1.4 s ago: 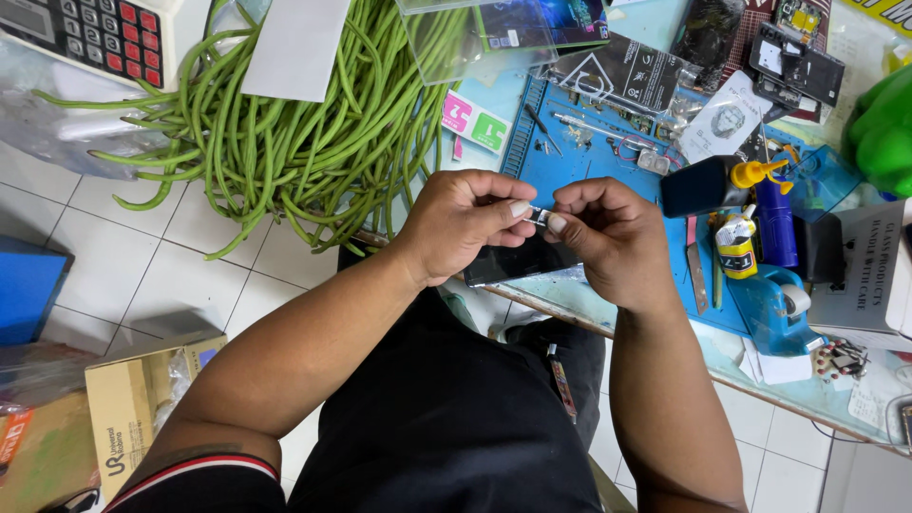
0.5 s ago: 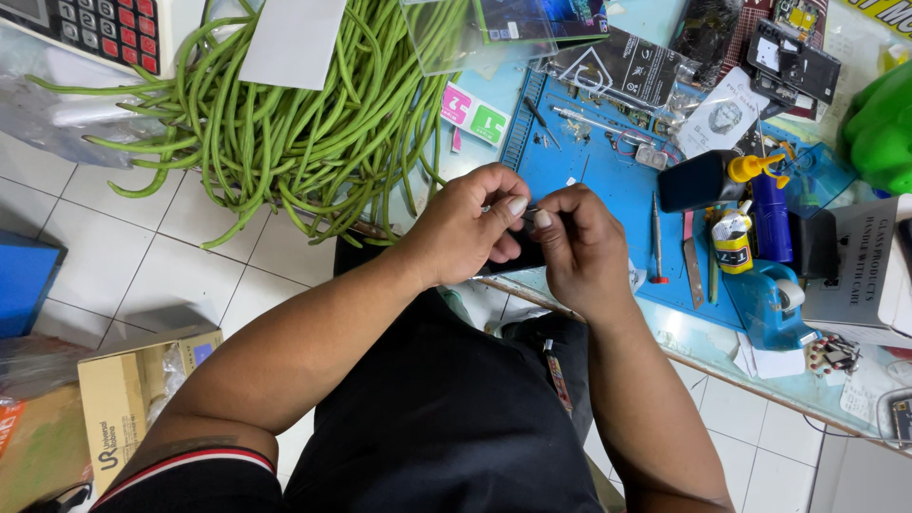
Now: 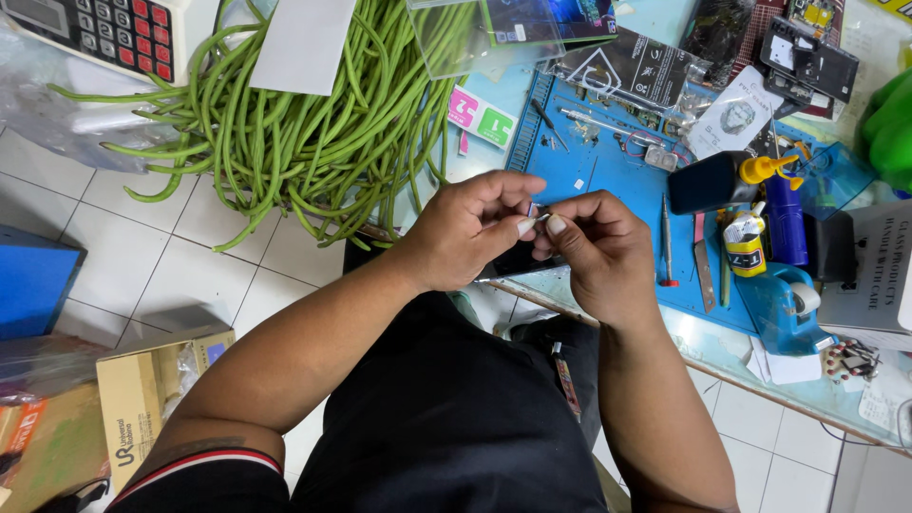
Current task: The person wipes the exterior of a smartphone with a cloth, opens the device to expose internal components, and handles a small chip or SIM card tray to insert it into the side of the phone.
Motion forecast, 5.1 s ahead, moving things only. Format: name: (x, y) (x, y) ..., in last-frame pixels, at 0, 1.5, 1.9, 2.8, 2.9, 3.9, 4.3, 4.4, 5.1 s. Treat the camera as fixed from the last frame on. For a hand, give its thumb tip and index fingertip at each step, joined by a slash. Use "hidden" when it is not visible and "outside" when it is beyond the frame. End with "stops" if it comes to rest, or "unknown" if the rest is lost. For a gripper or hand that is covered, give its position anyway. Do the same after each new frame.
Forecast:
small SIM card tray: (537, 215) (527, 229) (509, 227) (526, 230) (526, 231) (518, 263) (504, 267) (502, 272) (450, 295)
tiny white SIM card: (579, 184) (579, 184) (575, 191) (577, 229) (572, 235) (520, 263) (506, 266) (503, 270) hidden
left hand: (525, 224)/(540, 200) (520, 233)/(532, 219) (498, 228)/(508, 219) (513, 231)/(522, 222) (513, 231)/(523, 222) (515, 263)/(518, 255) (499, 266)/(507, 257) (497, 268)/(505, 260) (442, 293)/(449, 285)
right hand: (555, 220)/(553, 217) (539, 228)/(545, 221) (592, 193)/(598, 185) (589, 233)/(592, 222) (582, 239)/(584, 229) (525, 266)/(536, 242) (513, 275)/(515, 247) (512, 276)/(513, 246) (534, 290)/(510, 207)

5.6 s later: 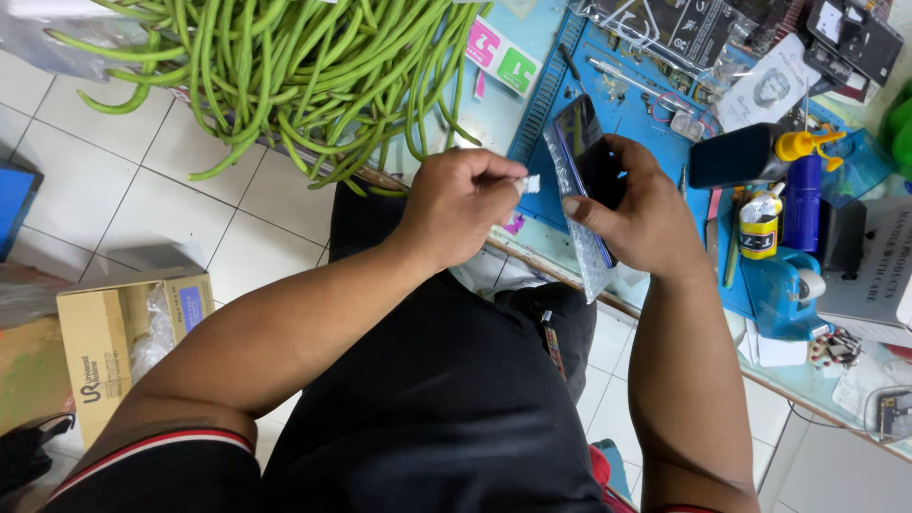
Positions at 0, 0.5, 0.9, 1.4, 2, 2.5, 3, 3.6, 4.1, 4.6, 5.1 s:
black and blue smartphone: (590, 178) (596, 190) (602, 190) (598, 189) (595, 189) (600, 187) (602, 196) (603, 199) (592, 156) (580, 165) (577, 195)
small SIM card tray: (529, 184) (563, 151) (561, 148) (558, 146) (553, 153) (566, 144) hidden hidden hidden hidden hidden
bubble wrap sheet: (579, 228) (573, 253) (567, 255) (558, 255) (551, 264) (551, 264) (551, 271) (557, 272) (572, 247) (576, 251) (596, 233)
left hand: (516, 187)/(521, 180) (552, 156)/(554, 147) (549, 155)/(552, 145) (549, 153)/(550, 146) (546, 155)/(553, 145) (555, 143)/(567, 134) (575, 156)/(579, 149) (580, 176)/(574, 163) (565, 156)/(572, 135) (545, 157)/(548, 122) (637, 169)/(650, 143)
right hand: (566, 209)/(606, 143) (557, 210)/(616, 166) (556, 207)/(621, 167) (549, 207)/(626, 170) (540, 213)/(633, 172) (552, 210)/(634, 166) (556, 222)/(622, 169) (555, 230)/(635, 144) (549, 195)/(646, 142) (556, 205)/(638, 142) (637, 243)/(682, 211)

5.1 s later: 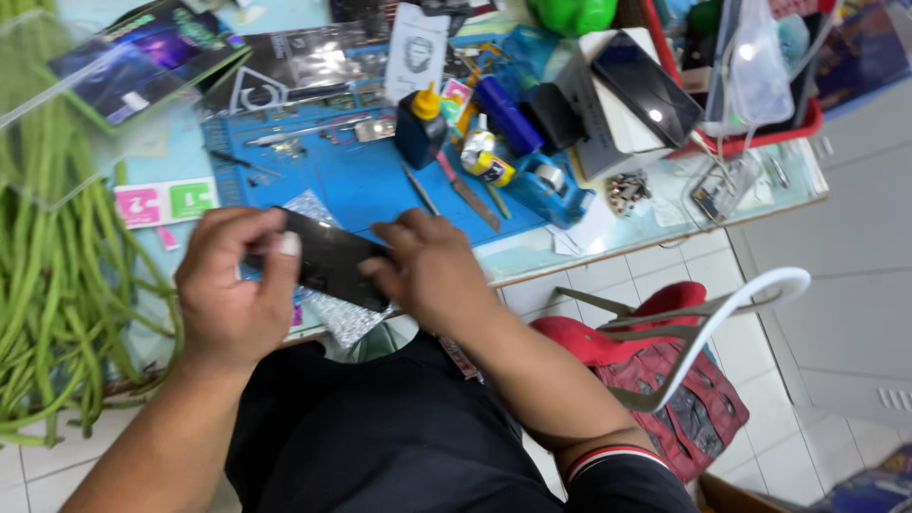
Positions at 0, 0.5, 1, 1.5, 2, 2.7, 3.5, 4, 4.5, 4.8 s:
black and blue smartphone: (328, 261) (288, 250) (288, 250) (288, 250) (292, 250) (295, 265) (326, 322) (334, 322) (336, 327) (337, 329)
bubble wrap sheet: (336, 292) (292, 237) stops
left hand: (296, 241)/(283, 219) (536, 202)/(559, 149) (529, 196)/(576, 175) (532, 232)/(543, 210) (276, 295)/(253, 272) (274, 270)/(246, 218) (305, 289)/(314, 244) (326, 300)/(301, 259) (316, 297)/(287, 266) (315, 293)/(290, 264)
right hand: (381, 269)/(389, 222) (569, 205)/(568, 187) (589, 197)/(580, 203) (616, 202)/(616, 201) (317, 266)/(308, 198) (300, 317)/(293, 256) (363, 284)/(343, 234) (361, 281)/(366, 268) (357, 292)/(365, 281) (354, 292)/(362, 281)

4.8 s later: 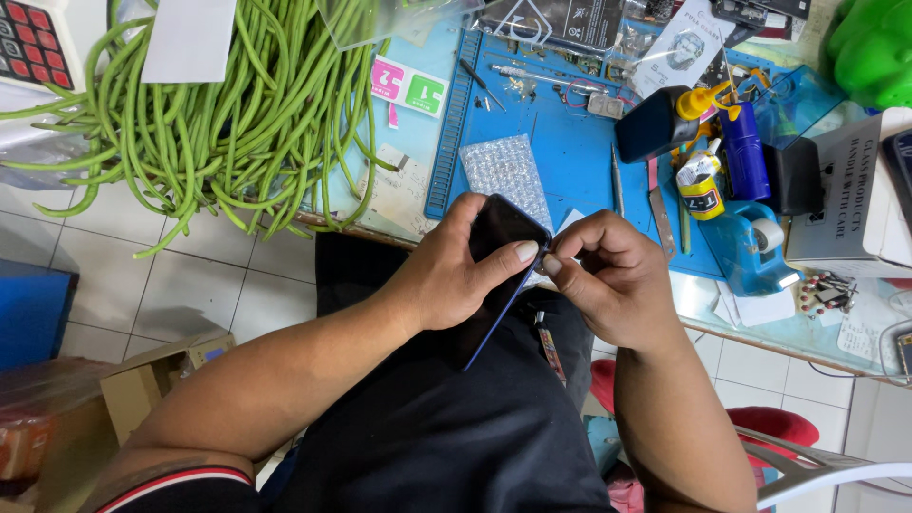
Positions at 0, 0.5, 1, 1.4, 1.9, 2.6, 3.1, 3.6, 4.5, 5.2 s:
black and blue smartphone: (499, 284) (493, 292) (491, 301) (511, 301) (507, 301) (533, 289) (568, 294) (553, 261) (558, 227) (633, 201)
bubble wrap sheet: (506, 180) (506, 180) (506, 180) (506, 180) (506, 180) (506, 180) (506, 180) (506, 180) (506, 180) (620, 260)
left hand: (530, 251)/(499, 206) (521, 239)/(523, 229) (506, 237)/(528, 237) (511, 246)/(530, 230) (502, 239)/(524, 227) (544, 218)/(579, 213) (577, 247)/(591, 216) (586, 181)/(602, 185) (599, 214)/(578, 155) (636, 241)/(652, 164)
right hand: (552, 265)/(567, 260) (546, 265)/(560, 261) (535, 266)/(556, 263) (538, 267)/(549, 263) (546, 254)/(553, 239) (569, 249)/(574, 252) (610, 248)/(604, 239) (620, 280)/(656, 235) (618, 250)/(601, 216) (735, 273)/(743, 232)

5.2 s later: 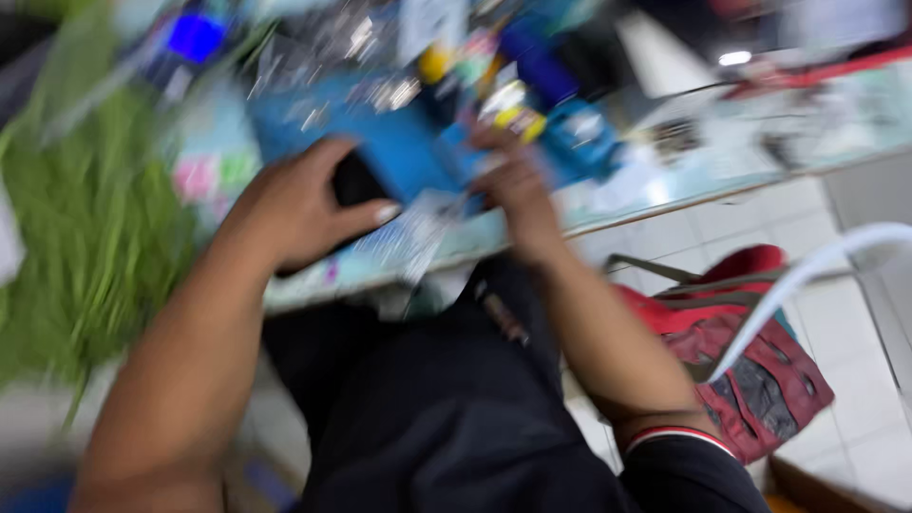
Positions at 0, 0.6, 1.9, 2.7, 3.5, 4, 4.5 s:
black and blue smartphone: (342, 200) (308, 262) hidden (282, 245) stops
bubble wrap sheet: (413, 235) (387, 239) hidden (311, 208) stops
piece of clear tape: hidden hidden hidden hidden (573, 180) (574, 172) (552, 206)
left hand: (381, 220)/(358, 160) (356, 287)/(359, 220) (510, 180)/(518, 112) (540, 189)/(574, 148) (527, 219)/(580, 168) (528, 219)/(578, 166) (490, 224)/(528, 161)
right hand: (493, 183)/(477, 151) (395, 282)/(386, 254) (528, 165)/(534, 159) (589, 173)/(583, 182) (585, 174)/(578, 183) (574, 178)/(575, 188) (617, 189)/(612, 173)

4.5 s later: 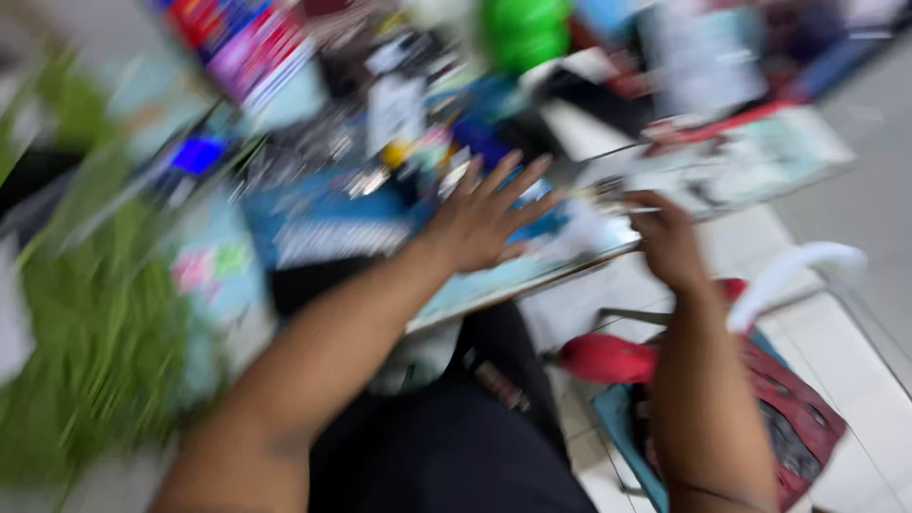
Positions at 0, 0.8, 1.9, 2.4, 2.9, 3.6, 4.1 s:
black and blue smartphone: (321, 285) (364, 281) (391, 278) (394, 273) (394, 271) (399, 275) (398, 266)
piece of clear tape: (579, 235) (549, 286) (382, 289) (388, 274) (375, 276) hidden hidden
left hand: (525, 249)/(557, 190) (345, 330)/(352, 254) (353, 307)/(335, 273) (369, 287)/(354, 288) (365, 293)/(348, 255) (364, 296)/(357, 266) (360, 288)/(355, 266)
right hand: (638, 218)/(632, 204) (555, 298)/(550, 267) (394, 295)/(398, 286) (397, 279)/(404, 270) (385, 282)/(393, 270) (377, 278)/(390, 270) (377, 277)/(392, 268)

